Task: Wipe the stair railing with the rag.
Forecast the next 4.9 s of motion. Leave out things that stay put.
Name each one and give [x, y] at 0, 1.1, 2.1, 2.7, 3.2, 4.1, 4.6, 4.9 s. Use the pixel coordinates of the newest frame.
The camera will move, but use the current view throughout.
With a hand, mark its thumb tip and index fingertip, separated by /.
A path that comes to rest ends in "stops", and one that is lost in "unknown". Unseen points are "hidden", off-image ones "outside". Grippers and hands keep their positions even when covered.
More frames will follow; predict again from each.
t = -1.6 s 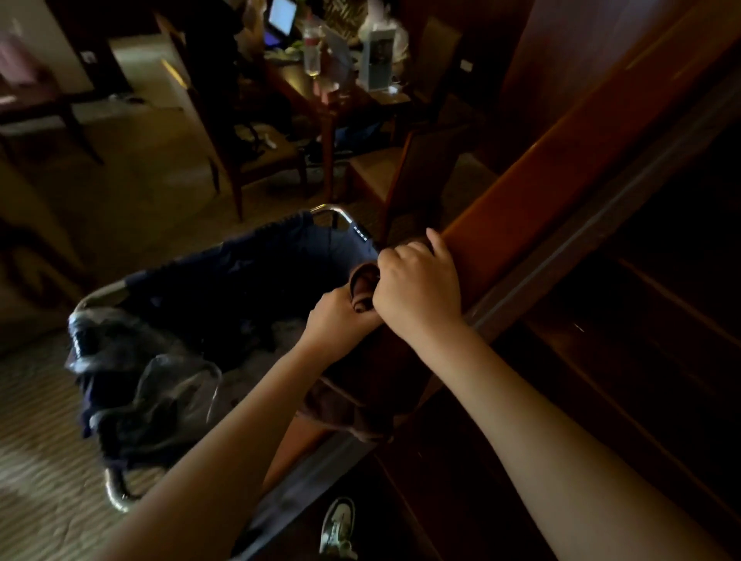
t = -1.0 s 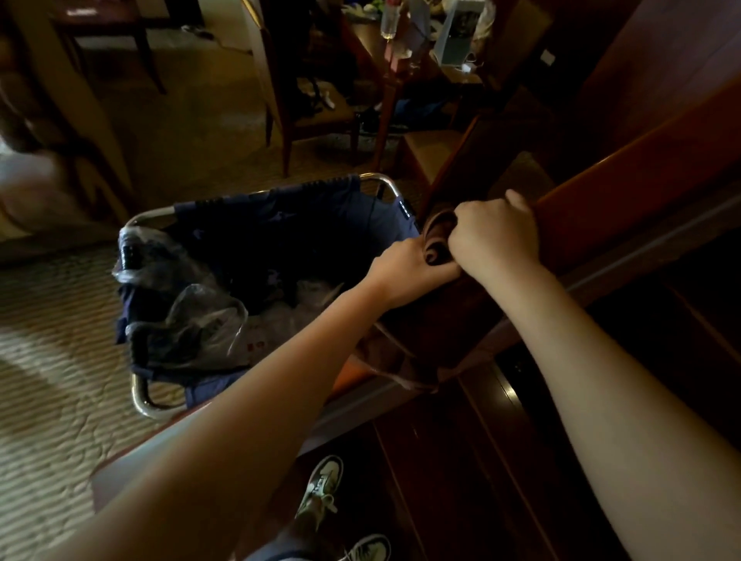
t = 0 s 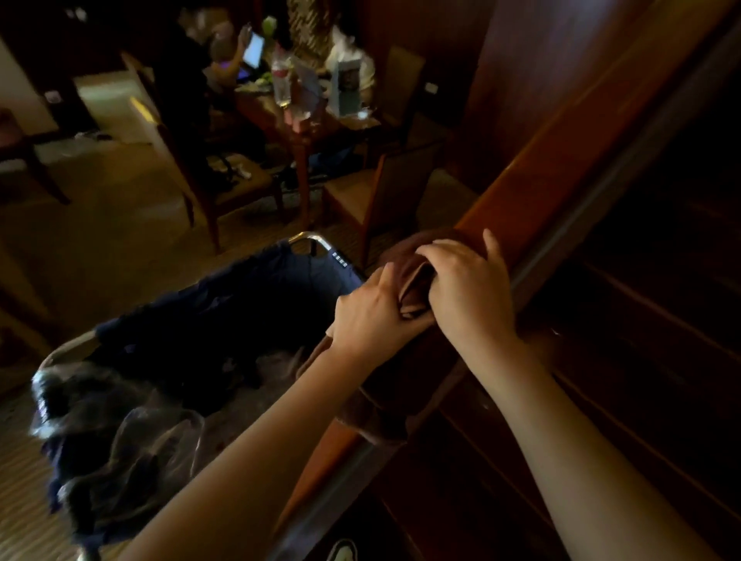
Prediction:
dark brown rag: [405, 341] [623, 111] [626, 85] [543, 177] [565, 155] [575, 144] outside outside
left hand: [441, 302]/[409, 251] [674, 79]/[633, 38] outside/[616, 60] [560, 178]/[496, 149] [551, 120]/[534, 136] [590, 125]/[544, 109] outside outside
right hand: [433, 267]/[421, 242] [684, 16]/[651, 30] outside/[652, 8] [516, 109]/[558, 123] [527, 49]/[542, 95] [560, 56]/[570, 60] outside outside

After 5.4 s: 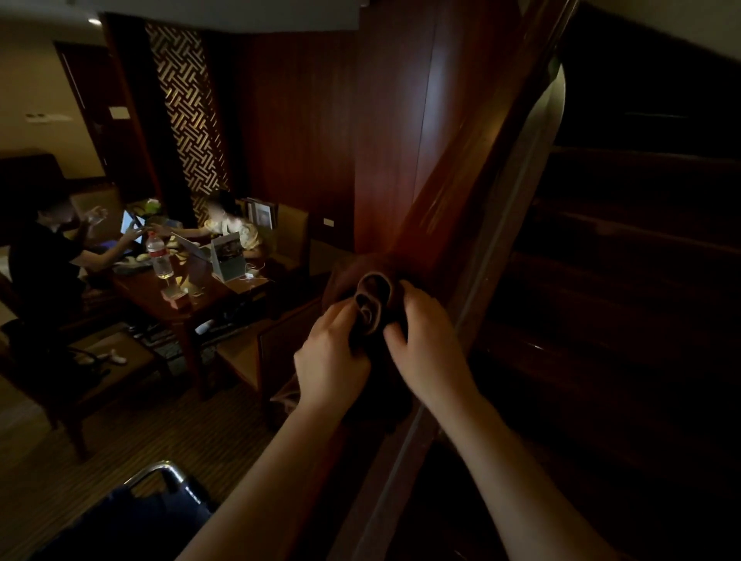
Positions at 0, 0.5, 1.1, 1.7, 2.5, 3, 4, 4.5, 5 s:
dark brown rag: [373, 338] [369, 308] outside [290, 465] [434, 260] [451, 168] [384, 278] [402, 246] [302, 422]
left hand: [356, 335]/[362, 303] [352, 295]/[352, 280] outside [274, 439]/[258, 439] [433, 236]/[413, 222] [448, 146]/[434, 148] [373, 243]/[370, 279] [389, 210]/[390, 234] [286, 373]/[279, 408]
right hand: [388, 315]/[389, 284] [367, 260]/[377, 266] [141, 552]/[178, 537] [270, 390]/[273, 363] [447, 208]/[429, 197] [464, 121]/[456, 125] [364, 216]/[374, 235] [387, 184]/[397, 201] [291, 357]/[293, 349]

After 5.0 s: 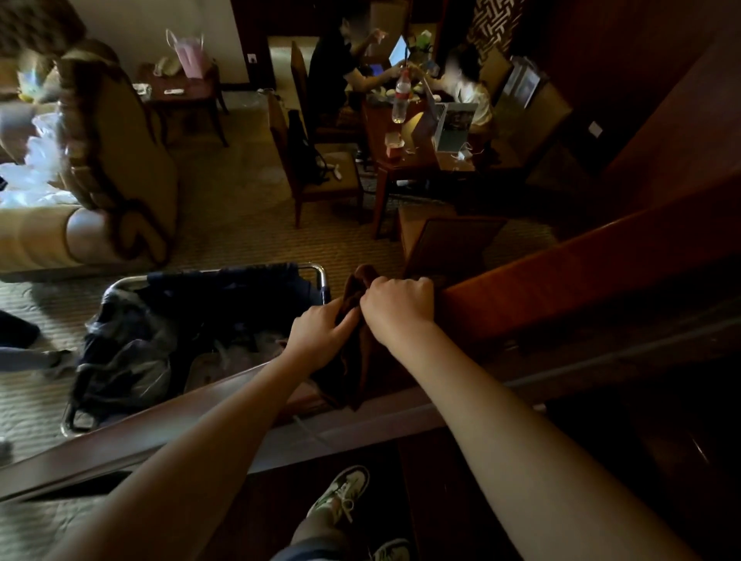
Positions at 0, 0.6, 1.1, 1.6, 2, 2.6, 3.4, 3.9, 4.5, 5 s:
dark brown rag: [353, 341] [576, 207] [723, 240] outside outside outside outside outside [534, 272] [544, 267]
left hand: [363, 300]/[351, 317] [583, 152]/[596, 150] [732, 205]/outside outside outside outside outside outside [524, 221]/[506, 227] [520, 207]/[498, 225]
right hand: [375, 292]/[387, 283] [627, 138]/[640, 98] outside outside outside outside outside outside [549, 194]/[549, 214] [552, 195]/[559, 198]

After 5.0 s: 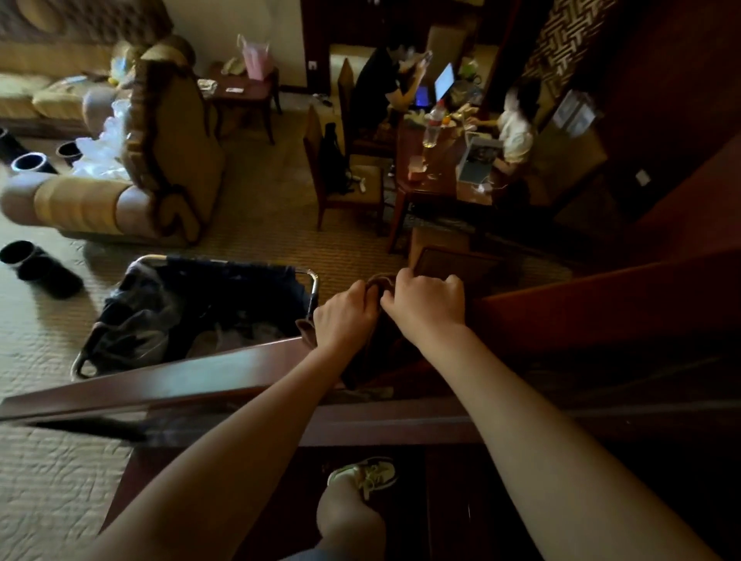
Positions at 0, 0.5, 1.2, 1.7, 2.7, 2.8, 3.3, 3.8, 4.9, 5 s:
dark brown rag: [380, 333] [670, 269] outside outside outside outside outside outside hidden hidden
left hand: [371, 282]/[365, 290] [680, 212]/[656, 228] outside outside outside outside outside outside unknown
right hand: [385, 280]/[404, 280] [705, 225]/[734, 206] outside outside outside outside outside outside unknown

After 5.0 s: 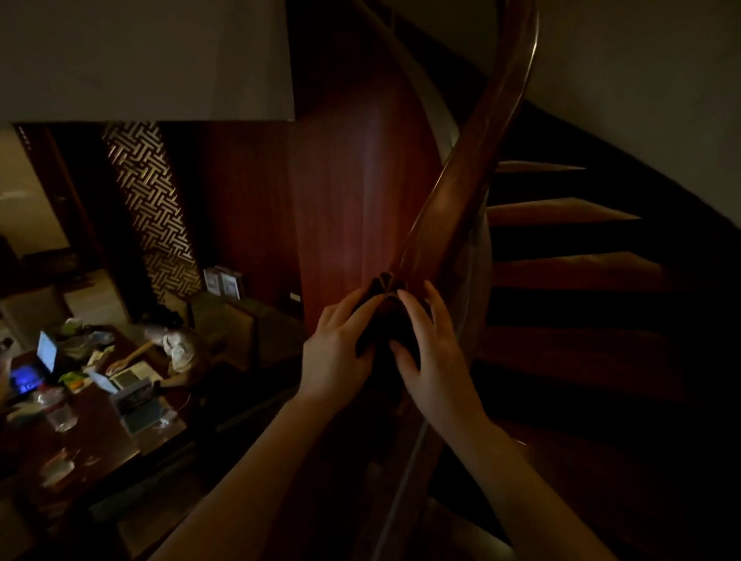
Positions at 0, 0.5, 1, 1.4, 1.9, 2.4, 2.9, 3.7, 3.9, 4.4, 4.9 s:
dark brown rag: [382, 338] [405, 264] [439, 198] [417, 245] [427, 206] [410, 255] [392, 274] [367, 321] [311, 429] [315, 437] outside
left hand: [371, 334]/[378, 287] [405, 271]/[410, 223] [430, 186]/[440, 157] [411, 244]/[417, 205] [428, 195]/[423, 176] [416, 218]/[386, 216] [379, 250]/[382, 241] [368, 291]/[368, 268] [316, 386]/[316, 364] [307, 392]/[313, 391] outside
right hand: [390, 341]/[399, 286] [419, 263]/[417, 228] [450, 184]/[443, 163] [432, 229]/[424, 203] [438, 185]/[431, 157] [442, 222]/[430, 205] [429, 234]/[423, 213] [397, 293]/[384, 259] [324, 390]/[302, 353] [323, 377]/[315, 379] outside

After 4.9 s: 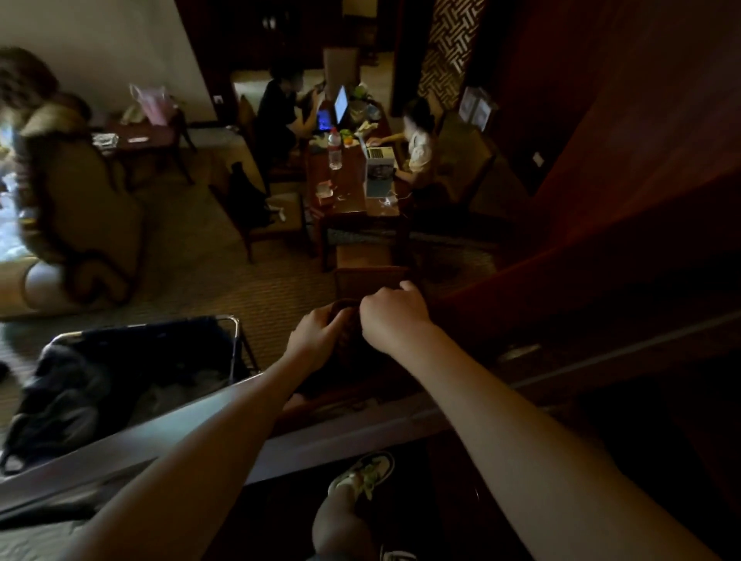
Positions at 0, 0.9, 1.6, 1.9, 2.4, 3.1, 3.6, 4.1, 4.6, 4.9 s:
dark brown rag: [350, 345] outside outside outside outside outside outside outside outside outside
left hand: [353, 305]/[358, 310] outside outside outside outside unknown
right hand: [365, 306]/[366, 314] outside outside outside outside unknown

